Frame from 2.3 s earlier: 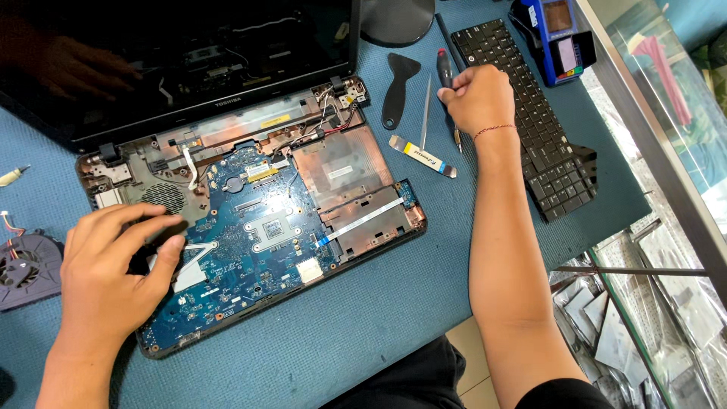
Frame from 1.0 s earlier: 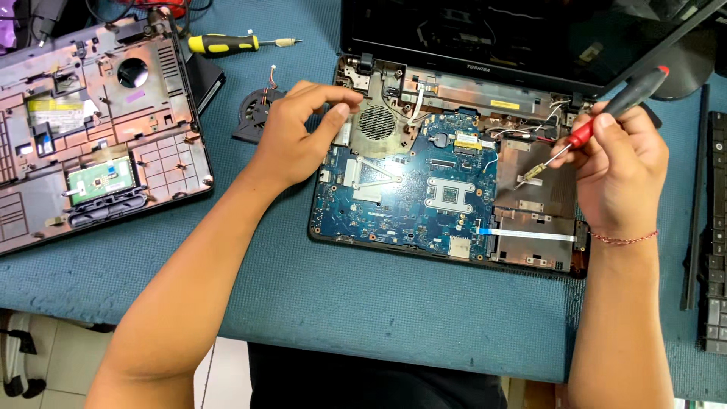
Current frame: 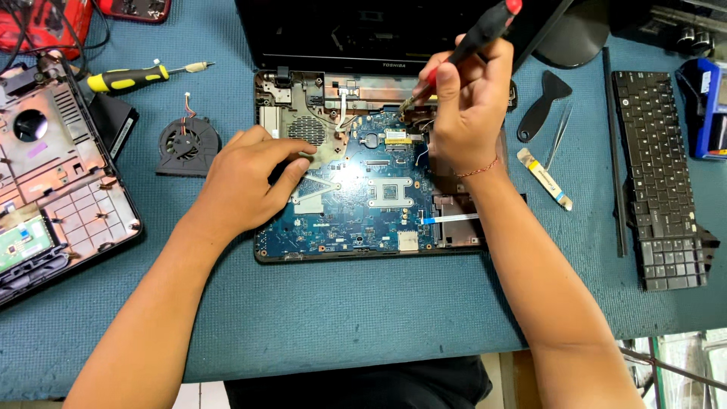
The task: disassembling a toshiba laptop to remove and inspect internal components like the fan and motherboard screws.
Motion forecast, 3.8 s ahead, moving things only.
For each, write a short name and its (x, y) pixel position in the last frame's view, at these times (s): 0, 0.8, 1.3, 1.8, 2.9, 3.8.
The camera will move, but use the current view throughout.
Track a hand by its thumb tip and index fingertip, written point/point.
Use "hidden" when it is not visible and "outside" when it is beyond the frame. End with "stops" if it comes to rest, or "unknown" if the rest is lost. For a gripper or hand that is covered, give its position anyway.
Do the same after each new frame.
red and black screwdriver: (445, 68) (418, 80) (412, 90) (412, 80) (412, 87) (415, 76)
left hand: (304, 164)/(312, 150) (308, 169)/(314, 153) (384, 89)/(396, 47) (410, 40)/(444, 14) (399, 86)/(435, 65) (448, 63)/(418, 39)
right hand: (446, 64)/(459, 47) (414, 84)/(426, 66) (383, 109)/(413, 86) (390, 107)/(409, 82) (404, 106)/(407, 100) (405, 93)/(419, 94)

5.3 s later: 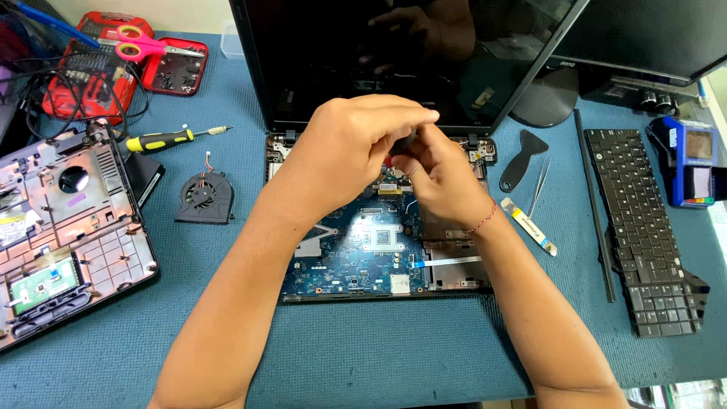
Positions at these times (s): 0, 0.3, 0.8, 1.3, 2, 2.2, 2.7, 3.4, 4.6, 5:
red and black screwdriver: (398, 150) (393, 147) (396, 150) (394, 146) (397, 144) (396, 147) (402, 142) (404, 142) (481, 114) (449, 141)
left hand: (397, 131)/(436, 114) (417, 127)/(418, 106) (401, 134)/(422, 106) (411, 140)/(392, 134) (417, 140)/(414, 134) (425, 139)/(394, 136) (414, 137)/(419, 123) (422, 134)/(410, 126) (399, 142)/(387, 135) (416, 165)/(404, 129)
right hand: (397, 158)/(395, 136) (372, 171)/(383, 147) (402, 157)/(396, 145) (382, 171)/(386, 140) (388, 174)/(377, 141) (382, 172)/(390, 144) (388, 171)/(399, 158) (398, 173)/(398, 162) (474, 102)/(513, 99) (419, 133)/(468, 128)

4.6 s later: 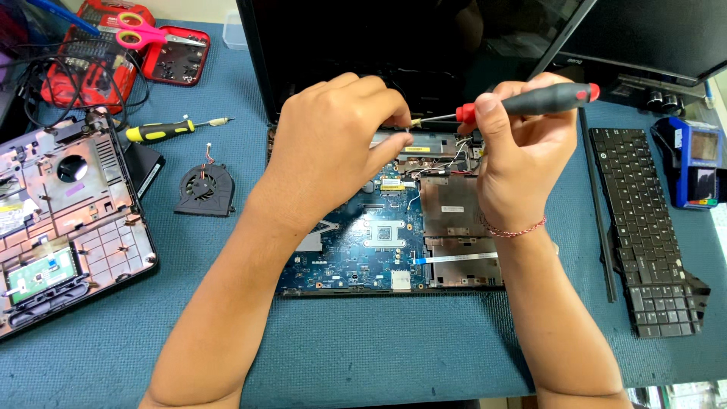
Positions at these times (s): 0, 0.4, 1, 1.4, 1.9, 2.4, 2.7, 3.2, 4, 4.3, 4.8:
red and black screwdriver: (491, 109) (456, 136) (371, 124) (380, 136) (378, 138) (378, 142) (377, 141) (378, 142) (361, 150) (351, 149) (377, 160)
small wireless card with yellow label: (392, 184) (392, 184) (392, 184) (390, 183) (389, 183) (388, 185) (389, 185) (390, 181) (397, 175) (493, 165) (575, 167)
left hand: (405, 136)/(394, 129) (422, 160)/(411, 123) (367, 141)/(352, 129) (377, 149)/(358, 135) (375, 150)/(358, 140) (373, 154)/(357, 141) (372, 153)/(355, 142) (374, 154)/(354, 139) (355, 157)/(338, 158) (342, 162)/(333, 155) (370, 172)/(358, 169)
right hand: (484, 96)/(523, 94) (426, 127)/(477, 123) (388, 170)/(391, 165) (387, 177)/(392, 181) (381, 183)/(391, 182) (380, 183)/(389, 185) (382, 182)/(388, 184) (386, 176)/(392, 179) (404, 160)/(404, 160) (496, 162)/(496, 158) (588, 160)/(583, 163)

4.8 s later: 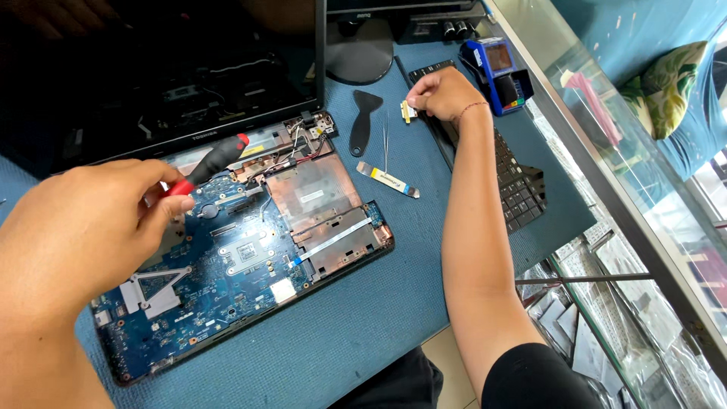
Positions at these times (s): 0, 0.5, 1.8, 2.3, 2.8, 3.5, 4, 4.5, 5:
red and black screwdriver: (184, 185) (193, 176) (240, 188) (278, 158) (275, 156) (253, 157) (246, 166) (231, 159) (211, 155)
left hand: (179, 201)/(167, 203) (180, 187)/(182, 171) (151, 166)/(142, 172) (201, 146)/(189, 156) (175, 139)/(183, 149) (245, 151)/(229, 109) (251, 154)/(227, 109) (233, 149)/(227, 114) (208, 137)/(187, 98)
right hand: (412, 103)/(409, 106) (329, 113)/(320, 104) (266, 199)/(277, 195) (294, 172)/(303, 178) (281, 172)/(270, 160) (215, 112)/(205, 91) (226, 98)/(228, 92) (344, 82)/(352, 90) (407, 112)/(404, 111)

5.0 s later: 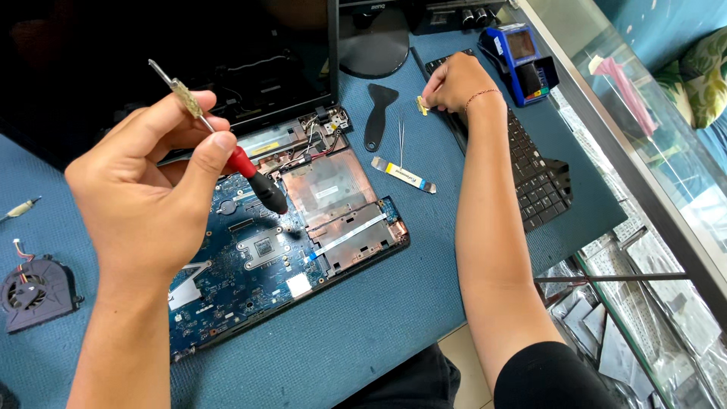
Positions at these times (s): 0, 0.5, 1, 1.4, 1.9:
red and black screwdriver: (229, 150) (221, 147) (201, 144) (183, 141) (182, 168)
left hand: (227, 132)/(207, 94) (211, 129)/(147, 75) (74, 130)/(103, 114) (54, 123)/(74, 118) (48, 144)/(74, 148)
right hand: (426, 104)/(422, 103) (403, 67)/(398, 69) (253, 151)/(231, 160) (235, 143)/(230, 158) (231, 153)/(240, 209)

